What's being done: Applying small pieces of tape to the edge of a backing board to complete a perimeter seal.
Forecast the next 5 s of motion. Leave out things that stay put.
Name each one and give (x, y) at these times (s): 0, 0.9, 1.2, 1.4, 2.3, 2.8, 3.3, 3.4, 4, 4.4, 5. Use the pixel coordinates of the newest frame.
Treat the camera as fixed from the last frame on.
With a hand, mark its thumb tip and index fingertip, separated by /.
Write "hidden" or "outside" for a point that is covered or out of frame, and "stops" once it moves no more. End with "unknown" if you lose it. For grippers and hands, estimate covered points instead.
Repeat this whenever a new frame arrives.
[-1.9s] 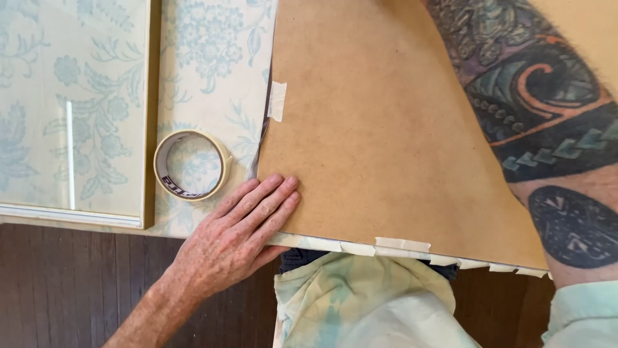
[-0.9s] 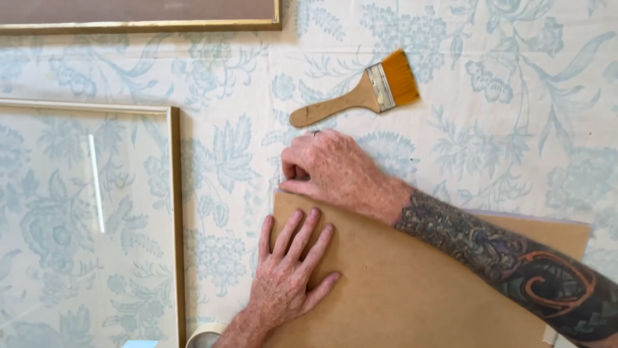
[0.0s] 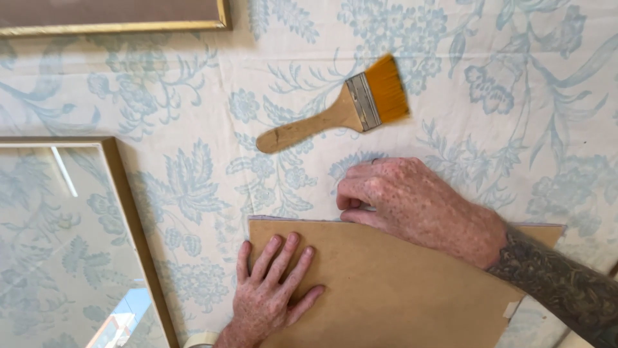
left hand: (322, 286)/(309, 251) (321, 288)/(308, 251) (318, 292)/(304, 253) (316, 299)/(302, 261) outside/(308, 346) outside outside outside outside outside outside
right hand: (342, 212)/(352, 213) (343, 220)/(348, 214) (371, 214)/(370, 205) (420, 222)/(413, 210) outside outside outside outside outside outside outside

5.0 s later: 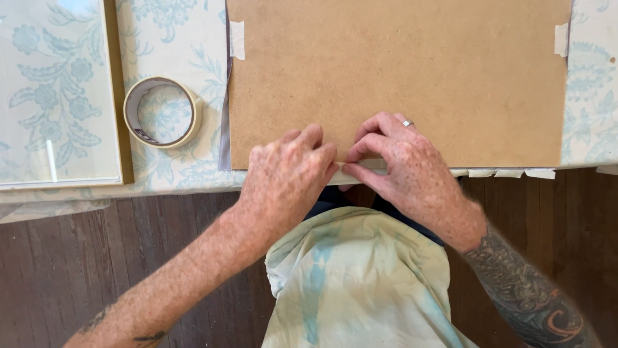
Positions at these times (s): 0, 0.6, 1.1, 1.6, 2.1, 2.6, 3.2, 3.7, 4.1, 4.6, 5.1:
small masking tape piece: (304, 182) (304, 182) (304, 182) (304, 182) (304, 182) (297, 176) (301, 168) (301, 165) (300, 167) (303, 166) (312, 164)
left hand: (335, 162)/(318, 168) (324, 162)/(315, 159) (317, 172)/(307, 162) (331, 174)/(306, 148) (291, 168)/(300, 164) (300, 191)/(290, 169) (296, 161)/(285, 166) (290, 156)/(284, 159) (289, 162)/(282, 157) (276, 157)/(279, 151) (401, 185)/(410, 166)
right hand: (344, 169)/(355, 164) (345, 175)/(356, 169) (355, 176)/(362, 160) (357, 169)/(361, 161) (318, 194)/(319, 181) (309, 179)/(310, 171) (307, 170)/(316, 164) (304, 172)/(320, 172) (312, 173)/(321, 157) (331, 160)/(325, 149) (442, 195)/(459, 165)

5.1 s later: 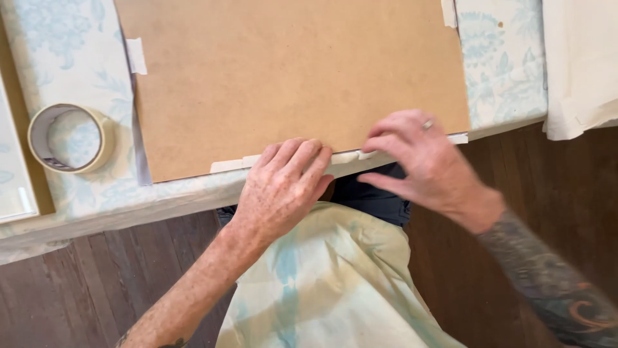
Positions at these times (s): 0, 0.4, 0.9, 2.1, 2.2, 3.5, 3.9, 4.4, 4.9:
small masking tape piece: (368, 154) hidden hidden hidden hidden (378, 148) (373, 142) (374, 141) (379, 147)
left hand: (324, 171)/(323, 152) (336, 151)/(326, 152) (324, 148)/(322, 159) (331, 156)/(311, 129) (328, 155)/(309, 131) (358, 139)/(357, 156) (363, 144)/(347, 156) (360, 141)/(349, 154) (351, 145)/(357, 142)
right hand: (361, 175)/(367, 143) (349, 149)/(350, 146) (345, 149)/(353, 143) (350, 144)/(367, 138) (350, 145)/(366, 136) (384, 149)/(392, 141) (382, 145)/(389, 140) (381, 141)/(393, 138) (390, 151)/(390, 132)

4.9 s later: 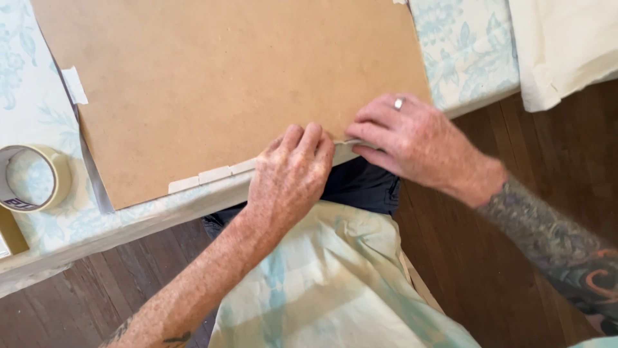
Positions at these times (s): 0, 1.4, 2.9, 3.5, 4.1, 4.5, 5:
small masking tape piece: (343, 142) (331, 138) (333, 137) (339, 133) (341, 133) hidden hidden
small masking tape piece: hidden hidden hidden hidden hidden (373, 135) (355, 136)
left hand: (311, 144)/(317, 141) (321, 141)/(315, 140) (328, 147)/(304, 112) (332, 144)/(306, 105) (326, 139)/(309, 108) (322, 130)/(341, 136) (337, 145)/(335, 147)
right hand: (356, 145)/(352, 126) (329, 149)/(350, 139) (340, 139)/(358, 124) (345, 152)/(344, 148) (349, 151)/(346, 146) (365, 139)/(370, 128) (361, 132)/(369, 127)

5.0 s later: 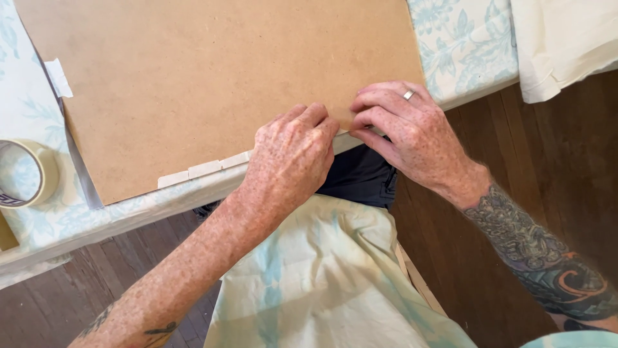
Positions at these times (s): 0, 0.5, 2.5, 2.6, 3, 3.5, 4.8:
left hand: (327, 141)/(325, 143) (342, 141)/(338, 126) outside outside outside (328, 116)/(335, 111) (342, 127)/(337, 126)

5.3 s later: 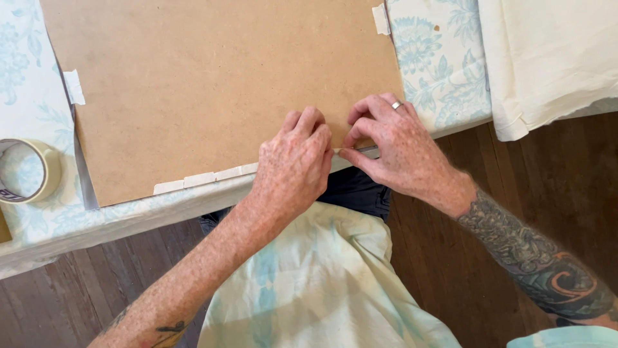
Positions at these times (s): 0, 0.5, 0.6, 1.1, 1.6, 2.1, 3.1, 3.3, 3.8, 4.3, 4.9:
small masking tape piece: (337, 151) (336, 147) (337, 148) (338, 143) (341, 145) (339, 148) (351, 144) hidden hidden hidden hidden
small masking tape piece: (369, 155) (369, 155) (369, 155) (369, 155) (369, 155) (369, 155) (369, 155) (369, 155) (378, 148) (369, 140) (367, 137)
left hand: (329, 156)/(320, 154) (327, 146)/(322, 135) (326, 146)/(323, 134) (327, 145)/(324, 132) (330, 145)/(324, 140) (326, 148)/(305, 122) (352, 168)/(345, 139) (365, 159)/(362, 139) (367, 140)/(362, 154) (363, 142)/(352, 145) (357, 139)/(352, 139)
right hand: (345, 151)/(355, 148) (341, 151)/(351, 146) (335, 156)/(354, 150) (334, 152)/(362, 133) (332, 149)/(363, 131) (350, 149)/(368, 131) (385, 172)/(384, 134) (394, 144)/(400, 132) (383, 142)/(388, 140) (375, 146)/(389, 132) (374, 139)/(384, 138)

